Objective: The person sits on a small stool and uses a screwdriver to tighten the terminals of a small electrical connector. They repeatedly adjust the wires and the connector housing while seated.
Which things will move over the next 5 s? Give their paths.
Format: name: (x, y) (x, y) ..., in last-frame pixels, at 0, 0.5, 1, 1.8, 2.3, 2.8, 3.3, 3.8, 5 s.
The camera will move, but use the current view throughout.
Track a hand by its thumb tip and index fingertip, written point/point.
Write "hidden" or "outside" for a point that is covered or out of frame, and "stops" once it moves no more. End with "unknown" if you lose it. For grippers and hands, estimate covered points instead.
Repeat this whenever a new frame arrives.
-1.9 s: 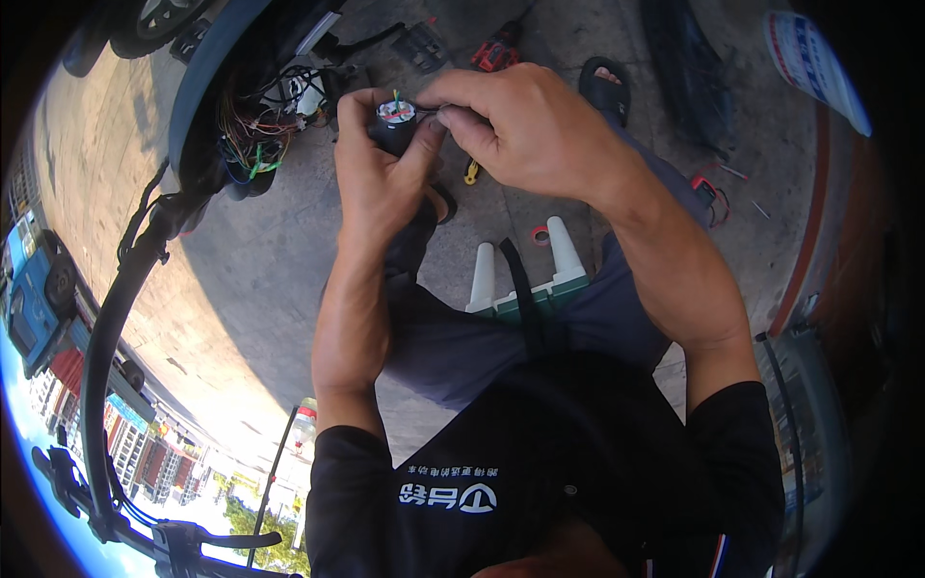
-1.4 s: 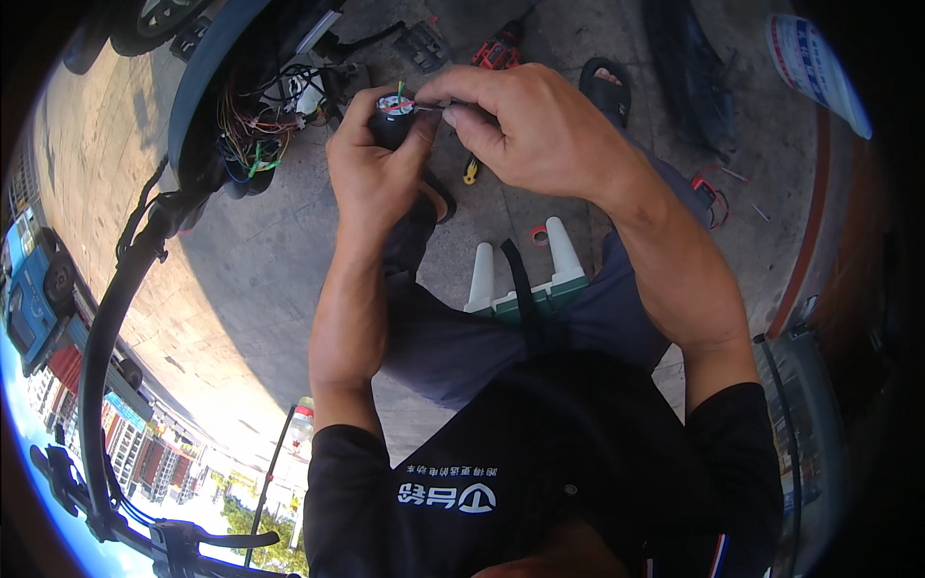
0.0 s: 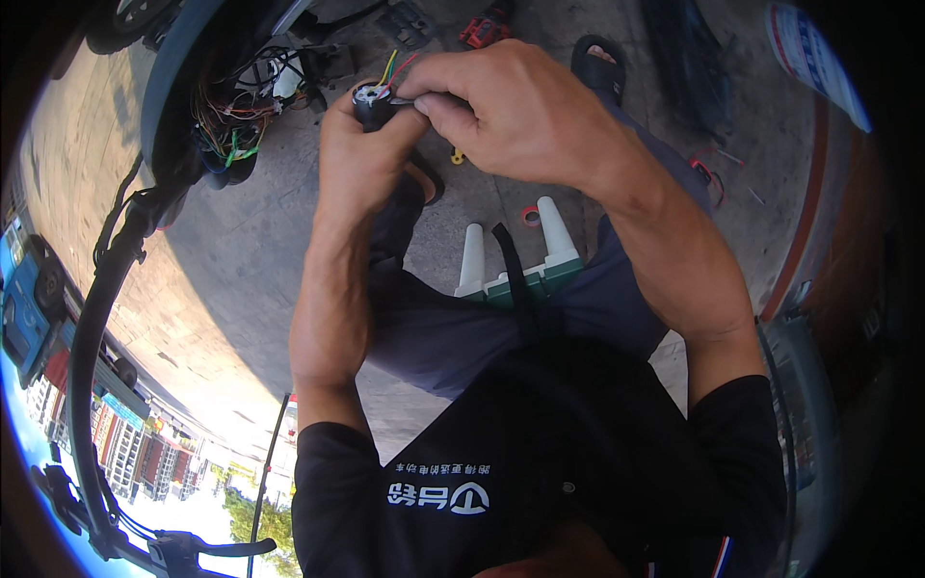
black cylindrical connector with colored wires: (373, 105) (372, 106) (368, 110) (368, 112) (384, 123) (368, 108) (369, 112) (373, 116) (385, 126)
thin screwdriver with clear handle: (408, 101) (407, 101) (402, 105) (399, 106) (412, 116) (395, 96) (394, 103) (401, 108) (410, 121)
left hand: (422, 108)/(418, 100) (423, 108)/(424, 106) (420, 114)/(416, 116) (419, 106)/(414, 113) (433, 113)/(423, 124) (418, 99)/(412, 96) (415, 98)/(408, 98) (424, 111)/(422, 111) (424, 116)/(421, 119)
right hand: (431, 102)/(413, 86) (429, 105)/(407, 90) (425, 108)/(401, 95) (422, 109)/(405, 98) (432, 121)/(424, 119) (412, 100)/(400, 88) (412, 109)/(415, 105) (423, 110)/(403, 98) (427, 137)/(429, 123)

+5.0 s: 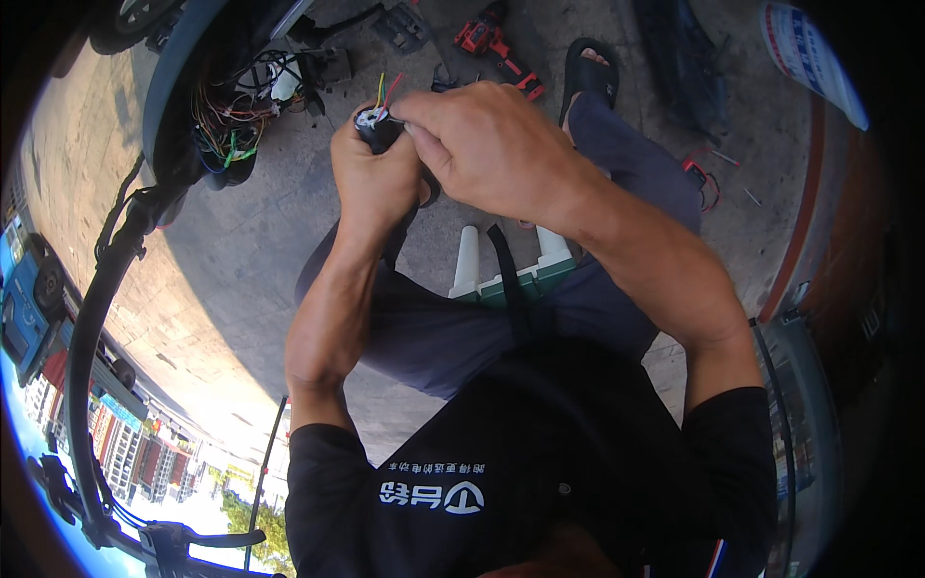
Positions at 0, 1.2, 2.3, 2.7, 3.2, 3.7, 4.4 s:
black cylindrical connector with colored wires: (377, 127) (355, 118) (364, 127) (371, 122) (365, 112) (357, 115) (364, 107)
thin screwdriver with clear handle: (400, 121) (393, 105) (391, 121) (394, 114) (391, 100) (414, 73) (420, 68)
left hand: (416, 117)/(413, 120) (411, 114)/(400, 127) (411, 124)/(405, 114) (413, 110)/(402, 110) (406, 103)/(393, 108) (405, 98)/(372, 104) (401, 94)/(378, 90)
right hand: (417, 137)/(418, 123) (415, 107)/(390, 92) (412, 117)/(391, 108) (414, 117)/(399, 104) (406, 110)/(395, 94) (440, 75)/(414, 57) (438, 81)/(415, 62)

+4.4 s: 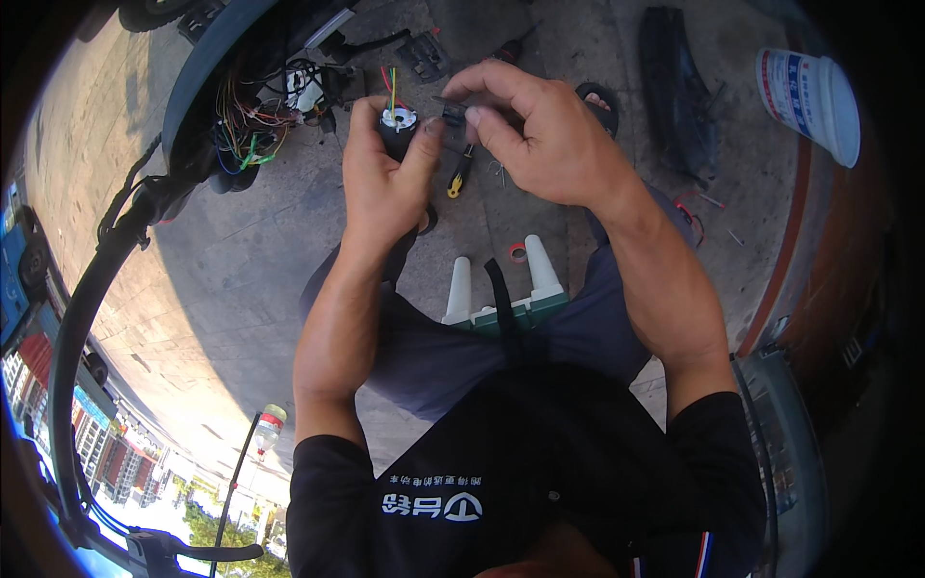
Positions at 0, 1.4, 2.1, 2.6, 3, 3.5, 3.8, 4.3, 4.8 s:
black cylindrical connector with colored wires: (397, 130) (400, 144) (399, 150) (405, 160) (407, 171) (402, 172) (398, 171) (399, 176) (401, 135)
thin screwdriver with clear handle: (460, 101) (431, 146) (430, 154) (438, 166) (442, 170) (439, 169) (434, 170) (436, 171) (452, 97)
left hand: (435, 122)/(412, 115) (444, 146)/(425, 139) (446, 155)/(429, 144) (452, 159)/(431, 153) (450, 170)/(431, 150) (444, 171)/(423, 154) (446, 173)/(419, 155) (438, 166)/(417, 146) (429, 149)/(406, 100)
right hand: (474, 116)/(454, 95) (450, 146)/(429, 133) (452, 156)/(429, 141) (460, 169)/(437, 152) (466, 168)/(438, 155) (458, 179)/(434, 160) (453, 174)/(428, 160) (453, 175)/(426, 157) (467, 111)/(448, 88)

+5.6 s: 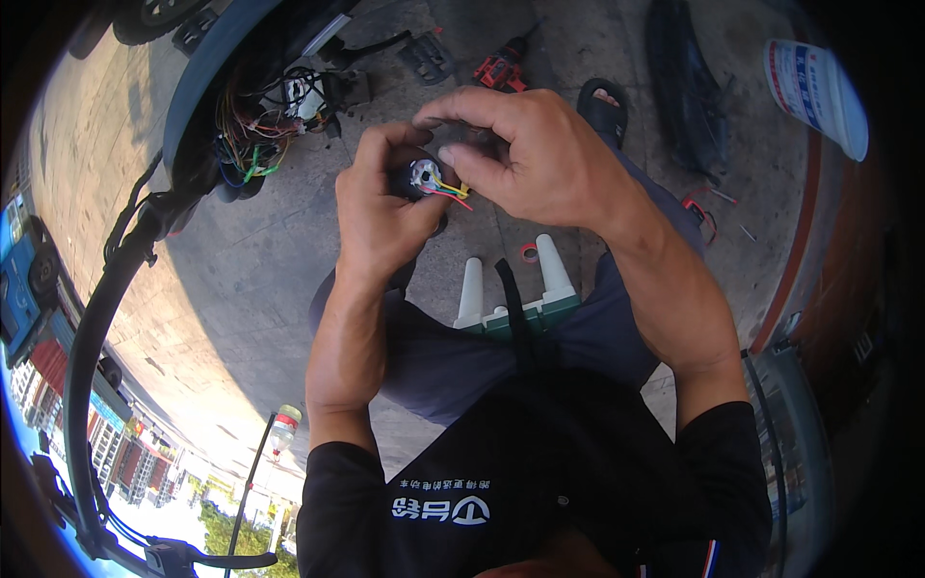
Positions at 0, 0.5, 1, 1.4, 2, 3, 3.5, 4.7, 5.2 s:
black cylindrical connector with colored wires: (416, 178) (435, 190) (437, 202) (421, 181) (423, 223) (440, 242) (441, 237) (436, 226) (419, 186)
thin screwdriver with clear handle: (451, 133) (467, 163) (458, 169) (461, 130) (451, 201) (442, 221) (444, 219) (444, 212) (476, 116)
left hand: (446, 167)/(420, 142) (456, 204)/(444, 175) (463, 207)/(448, 178) (454, 193)/(427, 175) (439, 235)/(420, 211) (444, 251)/(433, 227) (443, 245)/(443, 212) (447, 233)/(438, 204) (452, 198)/(416, 153)
right hand: (459, 150)/(432, 123) (462, 172)/(456, 159) (453, 185)/(451, 169) (470, 139)/(449, 117) (483, 210)/(457, 195) (477, 240)/(466, 221) (491, 224)/(457, 211) (483, 211)/(452, 200) (495, 127)/(466, 105)

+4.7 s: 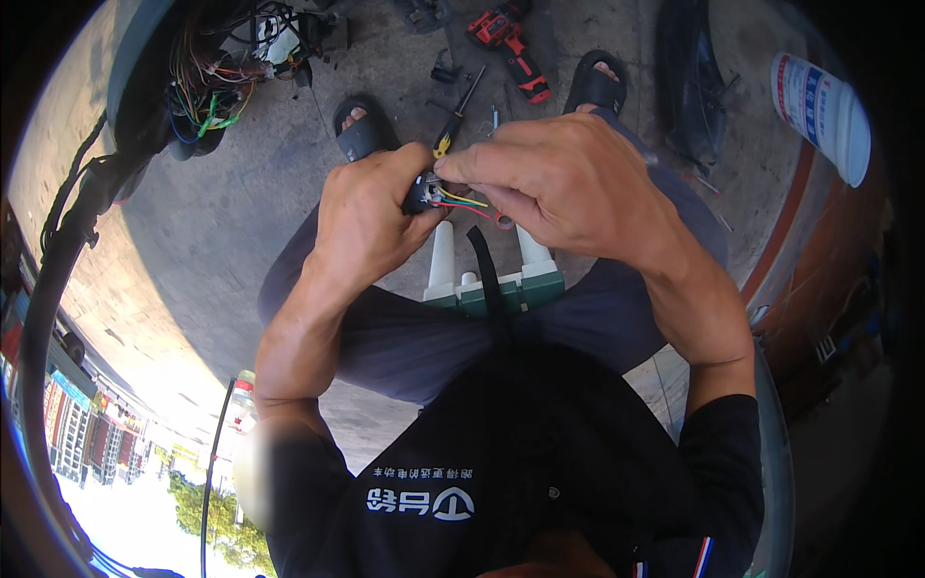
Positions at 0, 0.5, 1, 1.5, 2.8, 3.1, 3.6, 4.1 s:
black cylindrical connector with colored wires: (423, 192) (411, 145) (420, 166) (408, 155) (425, 149) (433, 154) (431, 155) (427, 160)
thin screwdriver with clear handle: (441, 179) (496, 69) (494, 82) (457, 150) (464, 119) (468, 132) (530, 111) (532, 113)
left hand: (435, 202)/(428, 167) (452, 163)/(411, 105) (471, 195)/(423, 140) (449, 154)/(409, 128) (456, 172)/(416, 132) (456, 169)/(425, 136) (451, 172)/(422, 142) (449, 175)/(428, 146)
right hand: (486, 181)/(453, 166) (518, 86)/(485, 54) (520, 100)/(482, 65) (478, 157)/(449, 133) (483, 125)/(460, 104) (486, 140)/(463, 120) (488, 139)/(479, 126) (464, 159)/(472, 139)

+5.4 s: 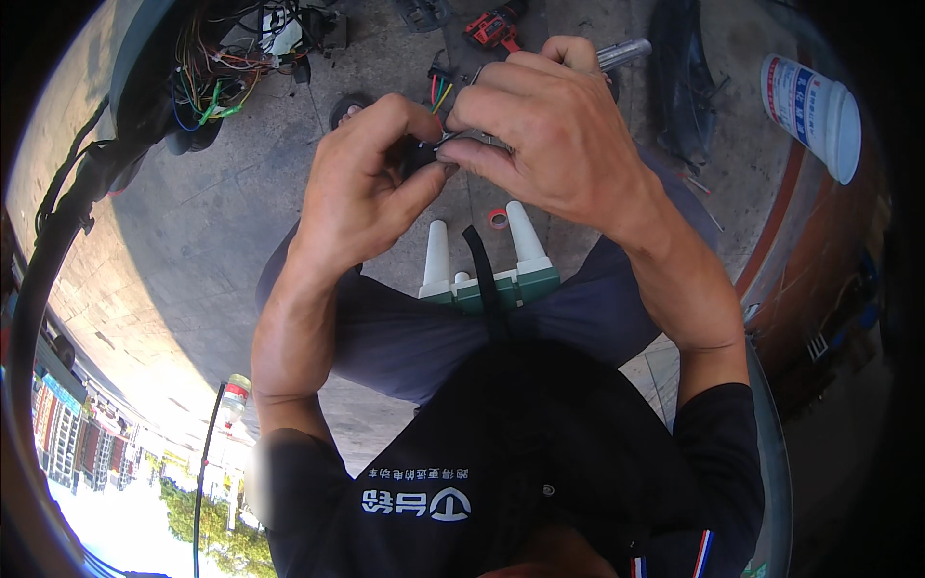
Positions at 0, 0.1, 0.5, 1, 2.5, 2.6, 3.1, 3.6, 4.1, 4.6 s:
thin screwdriver with clear handle: (523, 98) (524, 98) (521, 99) (512, 97) (440, 133) (441, 135) (438, 133) (439, 129) (448, 134) (437, 130)
left hand: (438, 168)/(427, 139) (437, 167)/(424, 139) (431, 174)/(415, 146) (428, 162)/(409, 138) (428, 148)/(415, 123) (429, 151)/(417, 125) (429, 149)/(422, 126) (423, 147)/(415, 122) (437, 154)/(426, 129) (425, 146)/(422, 124)
right hand: (453, 150)/(471, 128) (453, 150)/(471, 129) (442, 157)/(464, 136) (443, 141)/(451, 122) (467, 136)/(451, 125) (465, 140)/(450, 126) (460, 138)/(445, 126) (462, 133)/(445, 121) (471, 136)/(453, 120) (460, 130)/(442, 118)

